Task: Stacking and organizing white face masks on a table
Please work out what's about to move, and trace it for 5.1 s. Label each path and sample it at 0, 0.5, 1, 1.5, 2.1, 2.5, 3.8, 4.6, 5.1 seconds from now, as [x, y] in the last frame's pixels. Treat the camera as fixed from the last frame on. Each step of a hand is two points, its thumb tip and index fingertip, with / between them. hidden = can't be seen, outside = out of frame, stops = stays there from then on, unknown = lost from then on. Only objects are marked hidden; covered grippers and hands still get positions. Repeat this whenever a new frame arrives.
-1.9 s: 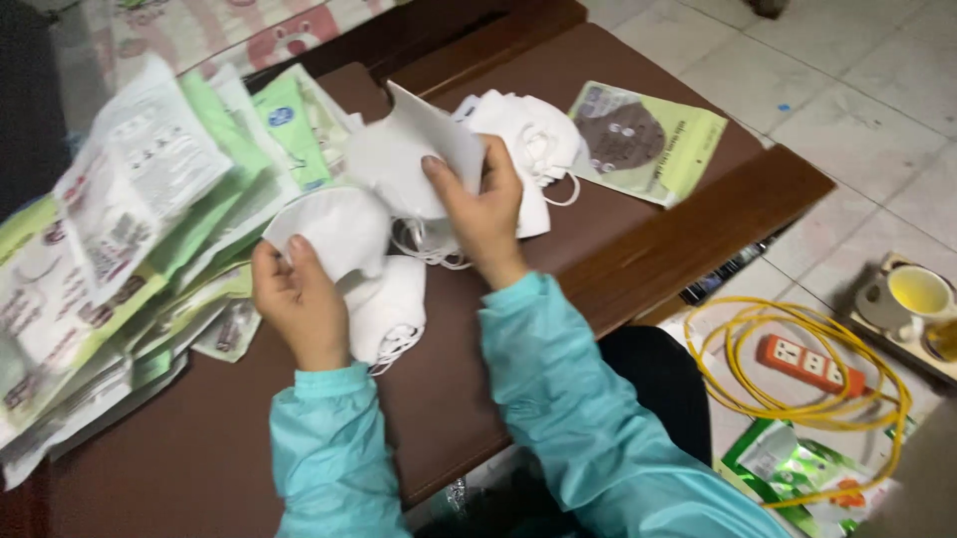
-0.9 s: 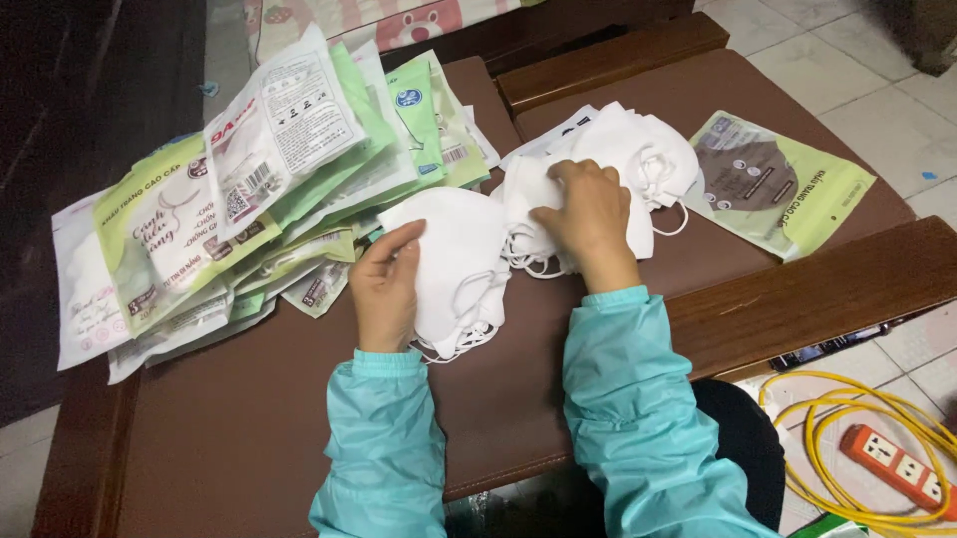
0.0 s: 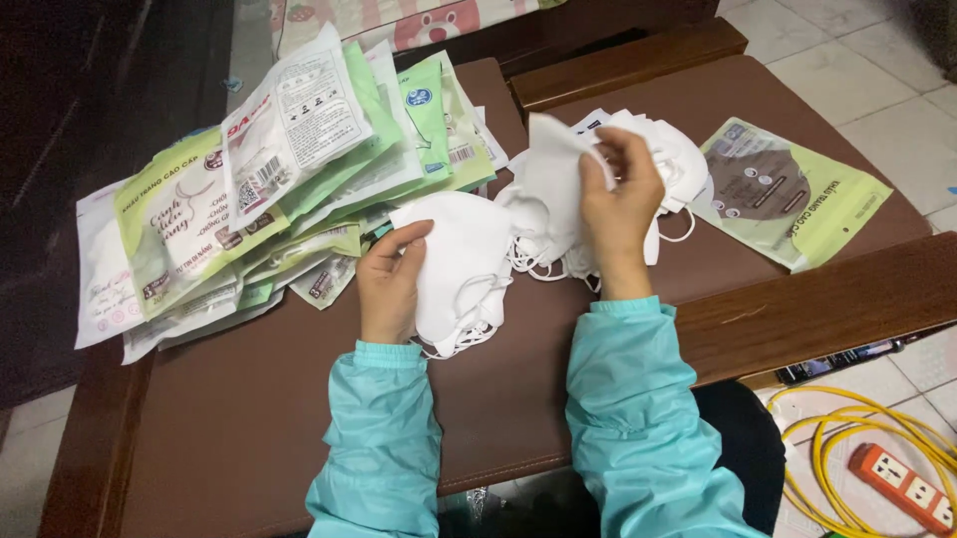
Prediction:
stack of white face masks: [456, 272] [452, 297] [453, 281] [456, 275] [455, 281] [459, 272] [463, 276] [463, 284] [325, 258]
white face mask: [550, 182] [468, 253] [455, 266] [454, 263] [447, 271] hidden hidden hidden hidden
white face mask: hidden hidden [566, 205] [542, 203] [507, 195] [458, 258] hidden hidden hidden
white face mask: hidden hidden hidden hidden hidden hidden [534, 201] [469, 232] [323, 238]
left hand: [419, 242]/[422, 224] [390, 223]/[424, 221] [427, 234]/[430, 234] [419, 239]/[412, 222] [409, 228]/[420, 220] [425, 233]/[427, 231] [430, 232]/[433, 233] [404, 222]/[426, 217] [287, 246]/[285, 220]
right hand: [586, 158]/[599, 129] [487, 228]/[489, 189] [467, 208]/[470, 188] [559, 206]/[584, 169] [555, 165]/[560, 154] [519, 181]/[526, 170] [518, 195]/[526, 172] [503, 197]/[505, 180] [378, 187]/[394, 141]

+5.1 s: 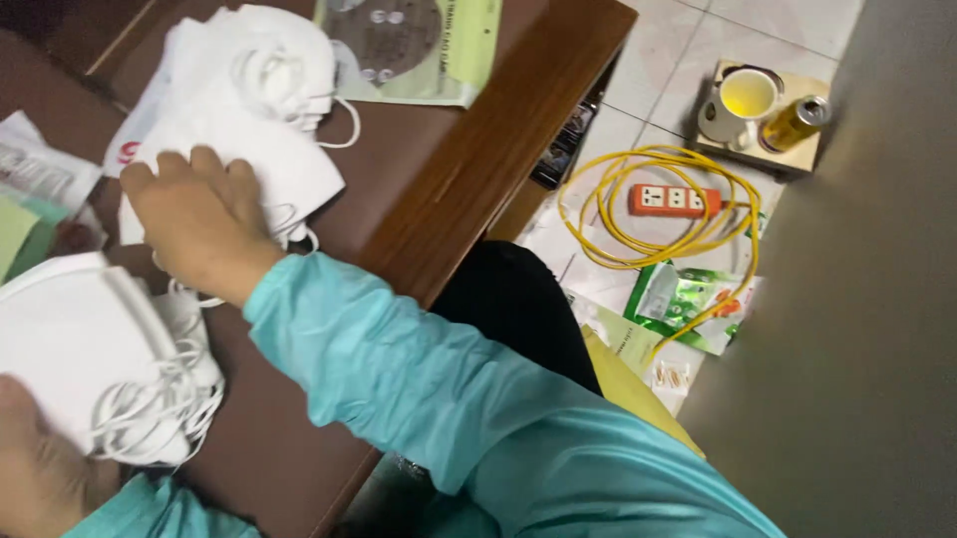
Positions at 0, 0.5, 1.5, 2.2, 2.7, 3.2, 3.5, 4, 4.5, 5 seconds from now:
stack of white face masks: [97, 359] [169, 338] [280, 306] [279, 304] [290, 341] [289, 322] [291, 319] [291, 308] stops
white face mask: [82, 336] [160, 318] [277, 290] [274, 289] hidden hidden hidden hidden hidden hidden
white face mask: hidden hidden [408, 195] [383, 207] [265, 269] [306, 225] [279, 298] [286, 286] stops
right hand: [143, 243]/[134, 182] [206, 222]/[192, 183] [443, 172]/[448, 165] [403, 185]/[400, 165] [264, 219]/[255, 190] [318, 165]/[313, 159] [264, 239]/[267, 228] [390, 199]/[399, 160] [402, 197]/[421, 147] [392, 133]/[387, 127]

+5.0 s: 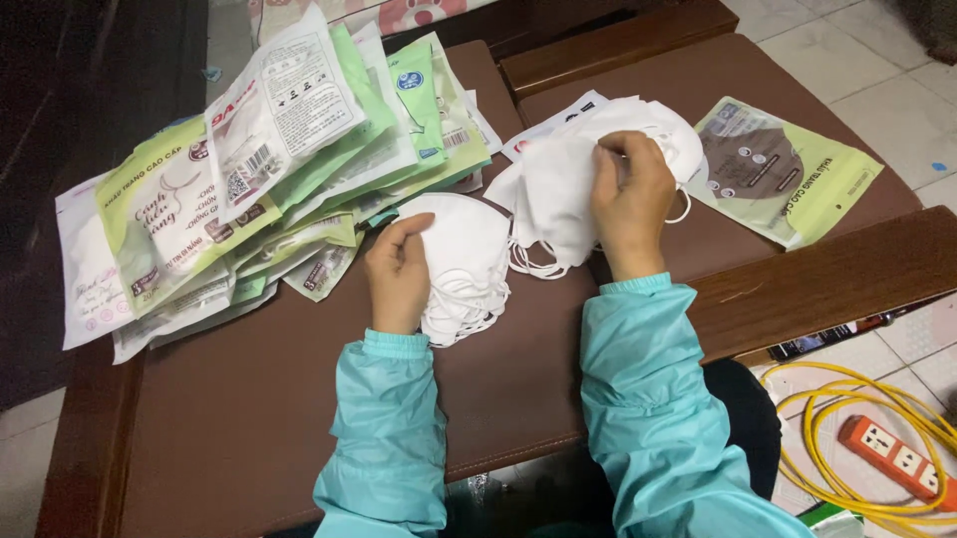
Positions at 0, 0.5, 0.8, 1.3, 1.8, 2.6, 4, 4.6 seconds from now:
stack of white face masks: [461, 266] [464, 292] [464, 288] [465, 275] [462, 271] [462, 266] [468, 283] [465, 271]
white face mask: [559, 194] [476, 232] [478, 225] [463, 254] [462, 250] [465, 248] hidden hidden
white face mask: hidden hidden hidden hidden hidden [547, 213] [476, 264] [550, 241]
left hand: [413, 236]/[429, 215] [416, 212]/[442, 213] [417, 220]/[430, 222] [417, 217]/[438, 220] [424, 217]/[432, 216] [424, 231]/[429, 215] [413, 209]/[441, 216] [421, 219]/[430, 225]
right hand: [601, 151]/[602, 144] [507, 183]/[511, 170] [512, 177]/[515, 169] [489, 198]/[489, 194] [492, 193]/[492, 185] [581, 191]/[580, 187] [488, 229]/[485, 210] [545, 177]/[546, 164]

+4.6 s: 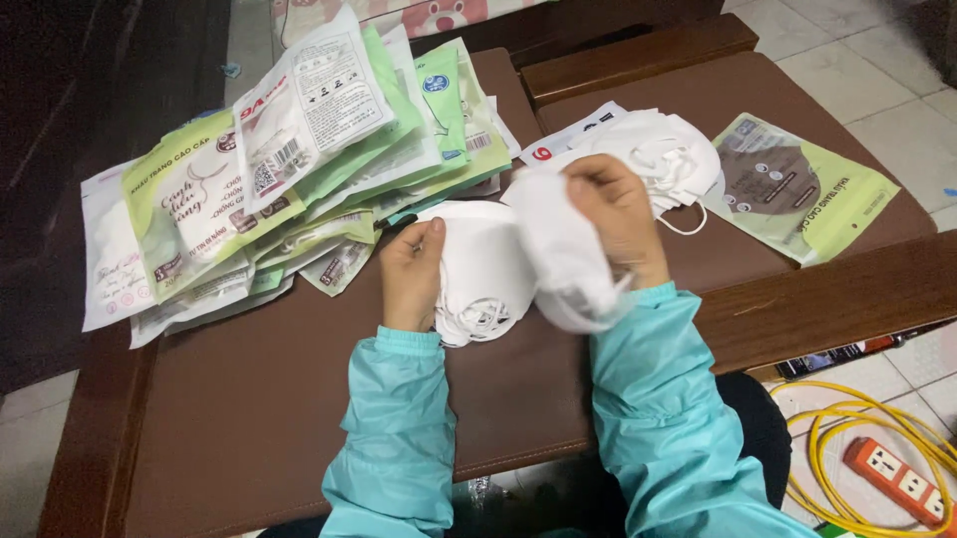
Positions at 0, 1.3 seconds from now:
white face mask: [565, 247] [482, 257]
left hand: [438, 220]/[446, 227] [415, 225]/[431, 242]
right hand: [564, 184]/[565, 171] [511, 223]/[515, 196]

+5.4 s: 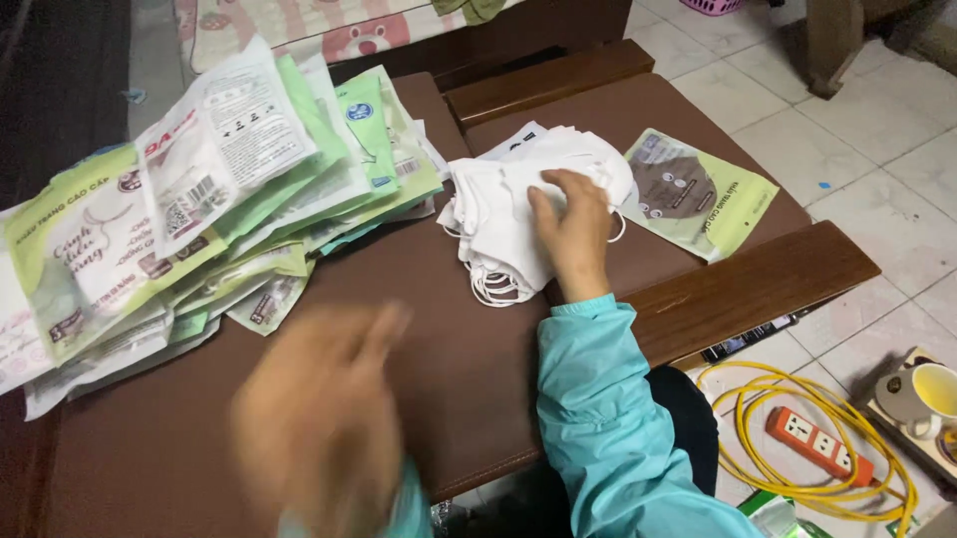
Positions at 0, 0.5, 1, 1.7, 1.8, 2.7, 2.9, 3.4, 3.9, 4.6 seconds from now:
white face mask with cut-out ear loops: [556, 187] [546, 156] [421, 246] [424, 283] [422, 291] [424, 307] [426, 311] [428, 320] [423, 325] [418, 322]
white face mask: hidden hidden hidden [434, 206] [417, 222] [422, 246] hidden hidden hidden hidden
white face mask: hidden hidden hidden hidden hidden [479, 198] [419, 224] [423, 256] [420, 261] hidden
white face mask: hidden hidden hidden hidden hidden hidden hidden [498, 200] [466, 188] [417, 252]
left hand: [359, 381]/[372, 333] [403, 229]/[428, 223] [392, 233]/[394, 225] [394, 232]/[407, 218] [394, 233]/[408, 223] [400, 237]/[398, 223] [408, 237]/[406, 223] [387, 253]/[340, 209] [386, 263]/[393, 236] [388, 256]/[390, 235]
right hand: [526, 196]/[541, 177] [541, 180]/[541, 174] [495, 200]/[503, 179] [444, 226]/[439, 221] [416, 253]/[410, 247] [477, 208]/[472, 187] [411, 258]/[401, 222] [485, 227]/[501, 196] [457, 220]/[451, 203] [492, 222]/[511, 186]

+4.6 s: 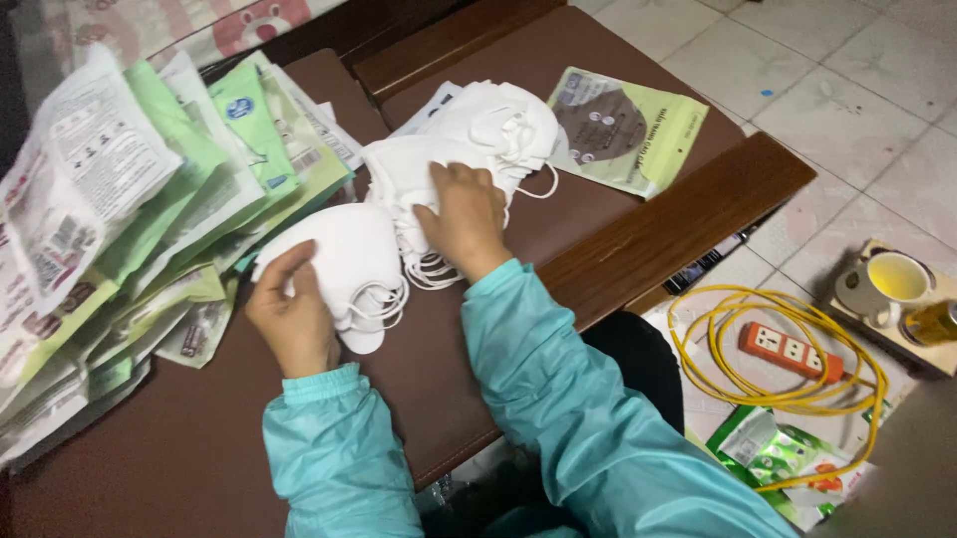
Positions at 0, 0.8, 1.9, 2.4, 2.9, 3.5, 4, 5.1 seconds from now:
white face mask: [411, 182] [335, 221] [351, 264] [352, 265] hidden hidden hidden hidden
white face mask: hidden hidden [412, 181] [412, 183] [324, 259] [348, 263] hidden hidden
white face mask: hidden hidden hidden hidden hidden [408, 182] [311, 242] [354, 267]
white face mask: hidden hidden hidden hidden hidden hidden [410, 178] [333, 188]
left hand: [310, 268]/[305, 245] [264, 250]/[290, 240] [301, 259]/[304, 260] [303, 259]/[307, 263] [258, 244]/[299, 237] [305, 256]/[302, 258] [263, 249]/[283, 235] [296, 258]/[312, 246]
right hand: [417, 207]/[429, 165] [374, 223]/[369, 210] [434, 186]/[439, 185] [441, 190]/[439, 173] [357, 256]/[344, 241] [428, 194]/[429, 184] [345, 253]/[335, 246] [380, 217]/[370, 212]

